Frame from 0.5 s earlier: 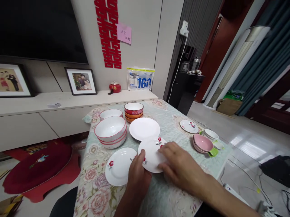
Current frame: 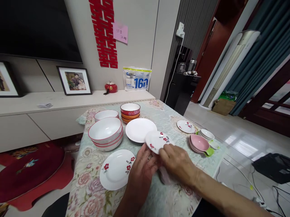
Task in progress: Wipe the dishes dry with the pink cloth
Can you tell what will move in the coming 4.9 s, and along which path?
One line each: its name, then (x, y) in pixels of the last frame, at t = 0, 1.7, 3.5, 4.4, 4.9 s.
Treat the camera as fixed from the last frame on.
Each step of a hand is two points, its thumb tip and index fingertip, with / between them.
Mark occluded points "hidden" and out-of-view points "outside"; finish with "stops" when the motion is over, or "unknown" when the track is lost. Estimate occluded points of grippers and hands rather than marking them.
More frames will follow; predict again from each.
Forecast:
small white plate with red flowers: (159, 143) (185, 124) stops
small white plate with red flowers: (118, 169) (118, 169) (118, 176) (154, 147) (156, 149)
pink cloth: (166, 177) (166, 177) (168, 152) (153, 134) (165, 150)
left hand: (148, 152)/(149, 143) (149, 150)/(152, 146) (107, 175)/(105, 174) (155, 150)/(148, 134) (158, 159)/(152, 135)
right hand: (164, 154)/(164, 159) (180, 129)/(181, 125) (168, 135)/(162, 137) (153, 138)/(150, 135) (161, 130)/(159, 128)

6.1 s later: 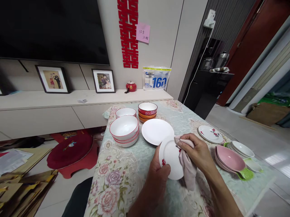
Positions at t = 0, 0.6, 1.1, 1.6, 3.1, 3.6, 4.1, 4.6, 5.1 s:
small white plate with red flowers: (173, 158) (172, 163) (174, 164) (170, 159) hidden (178, 161) (176, 163) (173, 155) (175, 155)
pink cloth: (188, 167) (184, 175) (189, 176) (186, 170) (181, 181) (188, 175) (187, 179) (185, 171) (179, 185)
left hand: (175, 168)/(169, 140) (179, 173)/(174, 150) (176, 177)/(173, 149) (178, 170)/(172, 147) unknown
right hand: (178, 141)/(180, 141) (173, 146)/(169, 145) (177, 141)/(178, 140) (179, 139)/(180, 140) (166, 152)/(164, 154) (179, 140)/(178, 138) (175, 144)/(172, 141) (182, 137)/(183, 137) (164, 157)/(163, 160)

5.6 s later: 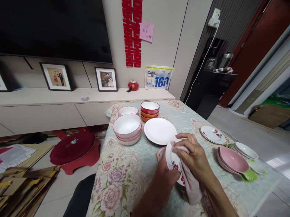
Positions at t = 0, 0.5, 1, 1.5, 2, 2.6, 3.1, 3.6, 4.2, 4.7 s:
small white plate with red flowers: (179, 162) (177, 154) (181, 155) (182, 162) (182, 160) (178, 160) (179, 160) (176, 157) (179, 157) (177, 152)
pink cloth: (191, 180) (190, 173) (188, 187) (192, 181) (192, 179) (190, 184) (189, 186) (192, 178) (189, 186) (190, 172)
left hand: (181, 176)/(179, 148) (184, 175)/(178, 146) (184, 176)/(184, 155) (184, 182)/(187, 157) (183, 182)/(185, 156) (181, 177)/(180, 151) (184, 175)/(183, 150) (180, 171)/(176, 146) (184, 169)/(183, 151) (184, 170)/(175, 143)
right hand: (176, 147)/(175, 148) (182, 140)/(184, 140) (170, 154)/(169, 158) (181, 142)/(180, 141) (184, 138)/(185, 138) (179, 146)/(176, 145) (178, 148)/(175, 148) (183, 142)/(185, 144) (174, 153)/(170, 155) (184, 139)/(185, 139)

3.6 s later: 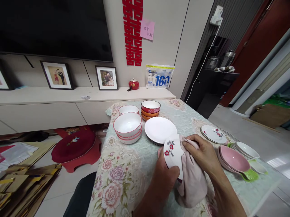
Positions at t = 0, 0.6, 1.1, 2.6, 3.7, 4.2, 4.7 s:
small white plate with red flowers: (176, 156) (179, 156) (177, 151) (182, 159) (180, 155) (178, 154) (181, 154)
pink cloth: (192, 177) (189, 185) (190, 171) (192, 176) (188, 183) (191, 172) (189, 186)
left hand: (180, 170)/(177, 145) (184, 168)/(184, 150) (184, 169)/(175, 141) (186, 174)/(183, 148) (183, 168)/(181, 147) (185, 169)/(177, 145) (186, 172)/(186, 154)
right hand: (184, 141)/(185, 143) (175, 152)/(171, 154) (184, 138)/(186, 139) (186, 140)/(184, 139) (174, 155)/(170, 158) (186, 139)/(187, 140) (173, 159)/(170, 163)

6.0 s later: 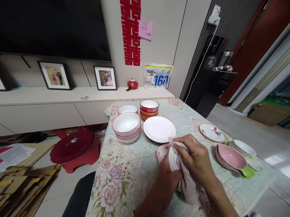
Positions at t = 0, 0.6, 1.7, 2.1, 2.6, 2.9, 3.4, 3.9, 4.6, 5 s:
small white plate with red flowers: (179, 162) (179, 160) (178, 160) (176, 153) (179, 158) (178, 158) (178, 160) (178, 157) (179, 159) (178, 161)
pink cloth: (188, 180) (189, 178) (190, 175) (189, 171) (190, 182) (191, 172) (188, 178) (189, 172) (189, 174) (188, 183)
left hand: (186, 173)/(185, 152) (185, 173)/(182, 146) (182, 174)/(178, 145) (185, 170)/(177, 142) (185, 171)/(181, 145) (185, 171)/(178, 143) (186, 174)/(182, 148) (183, 175)/(179, 145) (186, 177)/(183, 147) (185, 174)/(185, 152)
right hand: (177, 145)/(174, 143) (178, 143)/(175, 140) (178, 143)/(177, 142) (182, 139)/(183, 139) (173, 154)/(172, 156) (183, 140)/(183, 140) (175, 146)/(173, 146) (181, 140)/(181, 138) (181, 140)/(180, 137) (172, 152)/(169, 153)

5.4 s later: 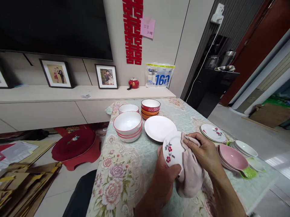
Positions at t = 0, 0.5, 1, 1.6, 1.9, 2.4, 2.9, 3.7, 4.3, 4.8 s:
small white plate with red flowers: (176, 154) (181, 155) (180, 161) (177, 157) (176, 155) (176, 151) (176, 151) (181, 158) (178, 155) (177, 152)
pink cloth: (191, 170) (190, 185) (190, 180) (191, 178) (189, 173) (196, 183) (195, 183) (193, 180) (195, 187) (194, 180)
left hand: (183, 170)/(175, 143) (188, 173)/(185, 151) (188, 175)/(185, 151) unknown
right hand: (185, 139)/(186, 140) (172, 155)/(170, 159) (176, 147)/(174, 147) (178, 143)/(177, 142) (181, 141)/(180, 140) (183, 150)/(180, 151) (183, 151)/(181, 153) (184, 144)/(181, 143) (182, 156)/(179, 158) (186, 147)/(184, 147)

